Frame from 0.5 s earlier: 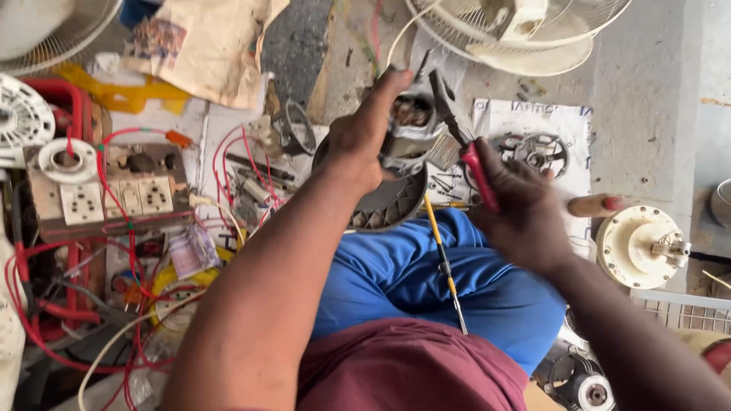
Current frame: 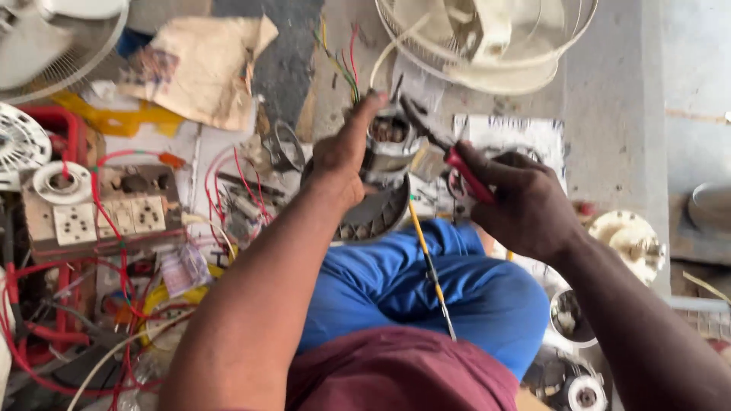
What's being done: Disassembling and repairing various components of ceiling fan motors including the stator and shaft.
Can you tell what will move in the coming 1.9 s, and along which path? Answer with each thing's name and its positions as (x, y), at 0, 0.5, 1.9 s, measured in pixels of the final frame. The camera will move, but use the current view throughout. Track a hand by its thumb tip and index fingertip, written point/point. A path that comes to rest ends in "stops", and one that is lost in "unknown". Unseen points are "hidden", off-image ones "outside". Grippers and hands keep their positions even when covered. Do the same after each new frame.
metal fan motor with shaft: (389, 137) (389, 138) (376, 170)
left hand: (380, 96)/(375, 128) (381, 97)/(372, 127) (363, 137)/(371, 141)
right hand: (478, 205)/(461, 143) (475, 206)/(463, 167) (473, 201)/(467, 154)

